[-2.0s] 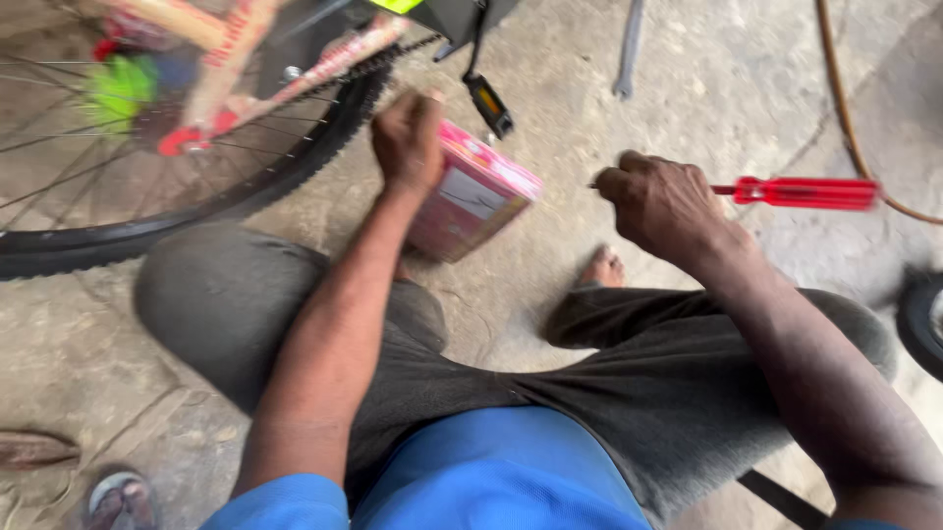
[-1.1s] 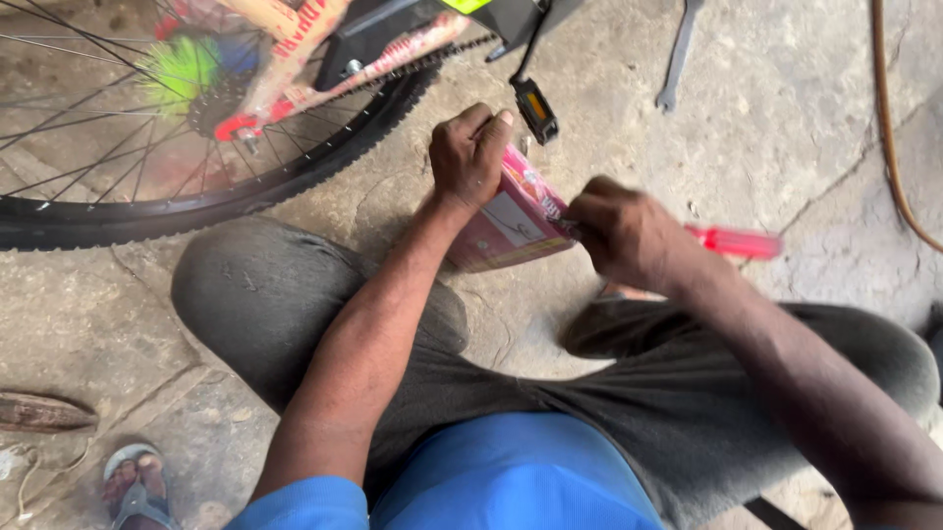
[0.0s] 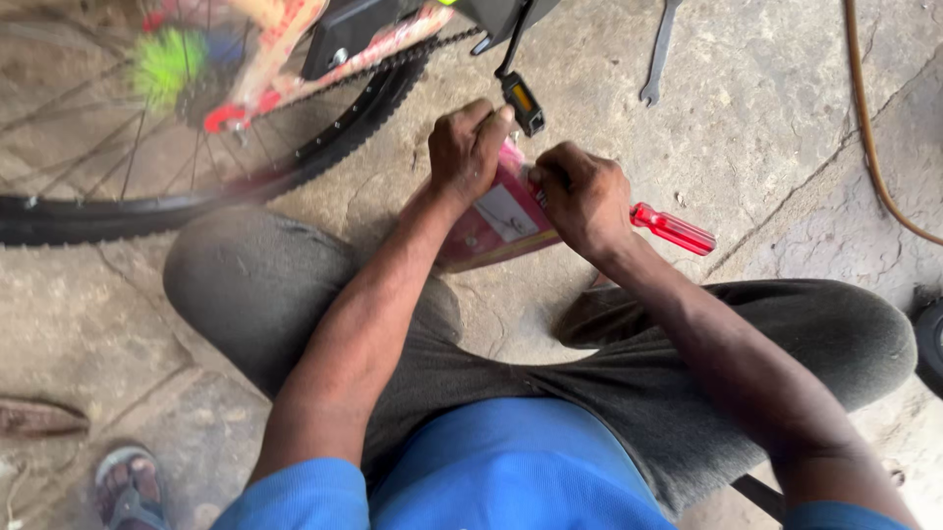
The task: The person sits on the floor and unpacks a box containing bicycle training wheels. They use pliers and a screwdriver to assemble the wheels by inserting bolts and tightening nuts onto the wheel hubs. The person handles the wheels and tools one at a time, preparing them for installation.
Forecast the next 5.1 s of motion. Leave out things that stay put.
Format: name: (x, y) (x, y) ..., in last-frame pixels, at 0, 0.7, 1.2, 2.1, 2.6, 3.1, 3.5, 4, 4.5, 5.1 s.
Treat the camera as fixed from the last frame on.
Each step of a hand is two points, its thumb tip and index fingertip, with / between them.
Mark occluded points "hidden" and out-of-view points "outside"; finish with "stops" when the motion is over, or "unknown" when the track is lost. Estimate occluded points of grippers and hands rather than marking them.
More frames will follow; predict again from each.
pink cardboard box: (497, 215) (513, 209) (499, 207) (466, 201) (489, 227) (518, 237) (513, 246) (456, 214) (447, 204) (468, 176)
red-handled screwdriver: (641, 216) (605, 216) (586, 216) stops
left hand: (504, 106)/(490, 138) (541, 128)/(516, 138) (542, 156)/(512, 103) (455, 138)/(443, 138) (521, 143)/(491, 147) (524, 175)/(499, 183) (545, 182)/(524, 181) (493, 90)/(451, 119) (463, 94)/(432, 128) (469, 71)/(432, 113)
right hand: (540, 169)/(544, 168) (553, 147)/(553, 149) (543, 155)/(539, 136) (492, 245)/(492, 196) (514, 175)/(512, 182) (537, 209)/(539, 206) (526, 192)/(528, 196) (473, 209)/(476, 164) (473, 221)/(483, 194) (468, 301)/(454, 289)

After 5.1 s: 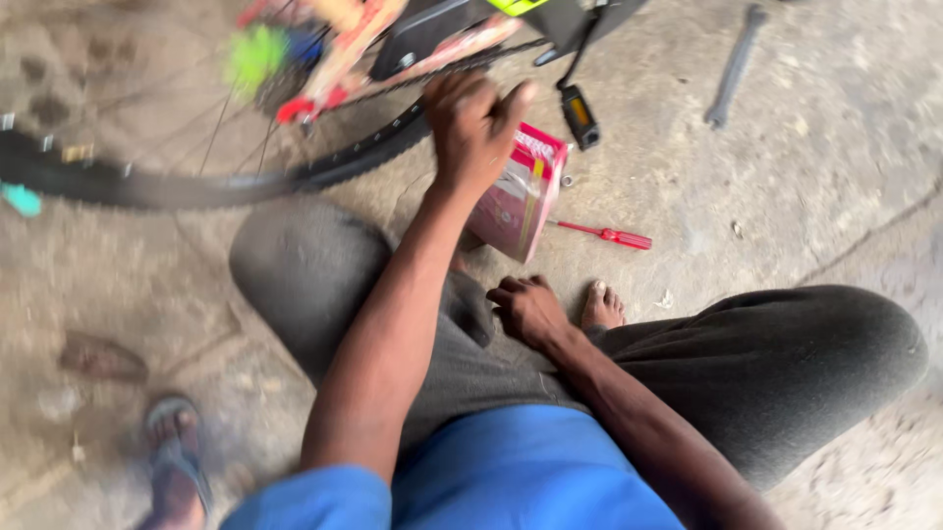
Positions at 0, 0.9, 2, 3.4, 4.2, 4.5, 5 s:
pink cardboard box: (519, 191) (596, 226) (624, 179) (612, 168) (619, 169) (624, 171) (595, 190)
left hand: (532, 88)/(489, 126) (581, 279)/(604, 209) (605, 235)/(614, 172) (601, 236)/(636, 157) (601, 214)/(613, 153) (606, 217)/(609, 158) (578, 177)/(575, 135)
right hand: (501, 310)/(488, 297) (638, 199)/(629, 164) (636, 200)/(650, 179) (632, 191)/(646, 164) (608, 210)/(627, 199) (615, 203)/(630, 202) (646, 177)/(638, 160)

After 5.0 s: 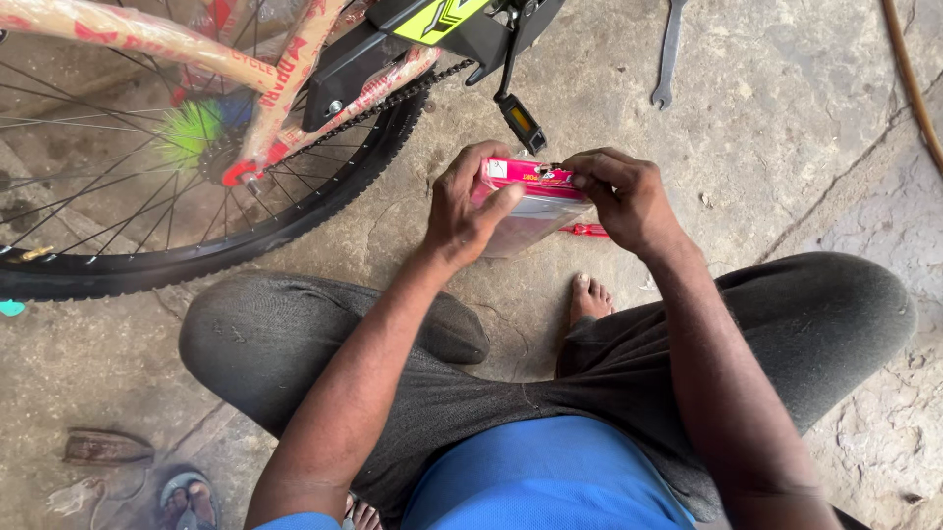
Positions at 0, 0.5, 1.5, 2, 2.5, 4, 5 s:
pink cardboard box: (530, 199) (533, 210) (518, 201) (531, 229) (508, 224) (517, 250) (528, 224)
left hand: (511, 190)/(501, 152) (526, 211)/(510, 149) (512, 191)/(496, 200) (512, 208)/(498, 197) (494, 170)/(473, 205) (508, 217)/(493, 218) (429, 167)/(459, 181)
right hand: (574, 178)/(564, 163) (568, 206)/(564, 186) (531, 183)/(529, 162) (529, 195)/(524, 197) (532, 230)/(553, 218) (545, 252)/(489, 265) (582, 249)/(559, 180)

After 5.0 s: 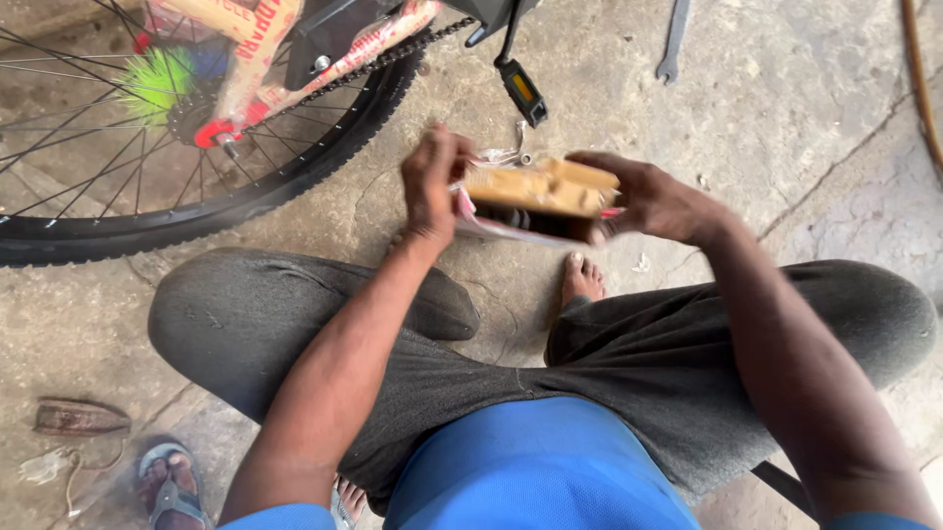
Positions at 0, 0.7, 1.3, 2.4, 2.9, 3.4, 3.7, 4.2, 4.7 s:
pink cardboard box: (533, 203) (526, 171) (565, 143) (609, 134) (709, 138) (787, 172) (799, 155) (828, 168) (772, 142)
white training wheel with black tire: hidden hidden hidden hidden hidden hidden hidden (641, 184) (697, 203)
bent dark metal support arm: hidden hidden hidden hidden (548, 191) (562, 190) (565, 176) (602, 157) (602, 157)
bent dark metal support arm: hidden hidden hidden hidden (550, 197) (566, 200) (572, 186) (617, 219) (617, 219)
small clear plastic bag: hidden hidden hidden hidden hidden hidden hidden (684, 234) (718, 255)
left hand: (433, 137)/(464, 154) (485, 141)/(485, 131) (413, 173)/(409, 178) (512, 95)/(542, 122) (503, 151)/(507, 155) (431, 174)/(446, 176) (455, 142)/(463, 147) (450, 133)/(457, 146) (544, 105)/(556, 115)
right hand: (589, 233)/(569, 158) (626, 104)/(608, 101) (670, 115)/(667, 119) (730, 71)/(700, 121) (915, 127)/(905, 106) outside outside outside (942, 170)/(920, 170)

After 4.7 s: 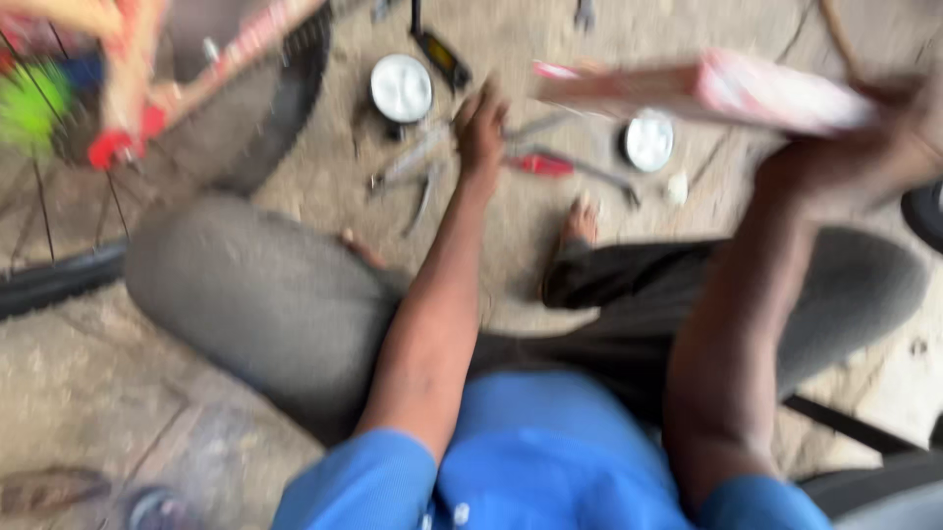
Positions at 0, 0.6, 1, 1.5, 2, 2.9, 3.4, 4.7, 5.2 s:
pink cardboard box: (707, 93) (643, 165) (516, 269) (484, 476) (489, 474) (508, 363) stops
white training wheel with black tire: (647, 140) (647, 140) (647, 140) (647, 140) (647, 140) (637, 169) (503, 167) stops
small clear plastic bag: (676, 188) (676, 188) (676, 188) hidden hidden hidden hidden (503, 135) (492, 128)
left hand: (486, 90)/(500, 98) (566, 131)/(557, 115) (518, 193)/(489, 137) (498, 426)/(495, 398) (490, 452)/(501, 441) (499, 231)/(486, 195) (484, 137)/(466, 123) (506, 154)/(493, 103) (489, 131)/(475, 103)
right hand: (863, 94)/(844, 97) (660, 50)/(684, 35) (555, 140)/(570, 155) (585, 123)/(592, 129) (604, 101)/(614, 97) (617, 200)/(644, 178) (559, 169)/(546, 163) (537, 113)/(535, 117) (495, 130)/(502, 117)

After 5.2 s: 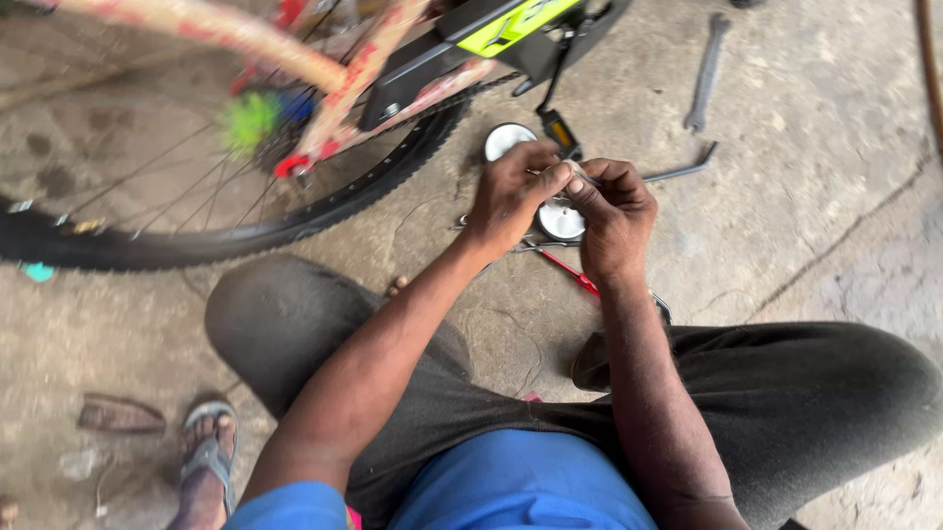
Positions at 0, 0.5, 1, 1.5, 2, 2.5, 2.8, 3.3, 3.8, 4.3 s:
white training wheel with black tire: (561, 216) (561, 216) (561, 216) (561, 216) (561, 216) (561, 216) (561, 216) (561, 216) (555, 202) (536, 194)
bent dark metal support arm: (666, 174) (666, 174) (666, 174) (666, 174) (666, 174) (666, 174) (666, 174) (666, 174) (666, 174) (647, 172)
small clear plastic bag: (573, 174) (552, 172) (555, 190) (552, 216) (557, 226) hidden hidden hidden (415, 263) (415, 263)
bunch of brass fasteners: hidden hidden hidden (559, 241) (544, 241) (531, 241) (479, 254) (440, 233) stops
left hand: (567, 175)/(558, 147) (555, 166)/(556, 153) (561, 204)/(564, 179) (555, 228)/(551, 195) (546, 210)/(557, 204) (492, 191)/(497, 181) (457, 183)/(460, 173) (422, 197)/(417, 175) (471, 191)/(457, 157) (481, 189)/(470, 166)
right hand: (574, 175)/(582, 165) (569, 175)/(569, 172) (579, 168)/(576, 201) (600, 169)/(542, 188) (575, 177)/(528, 190) (554, 181)/(516, 202) (486, 238)/(484, 241) (509, 228)/(505, 223) (575, 225)/(605, 209) (591, 203)/(603, 176)

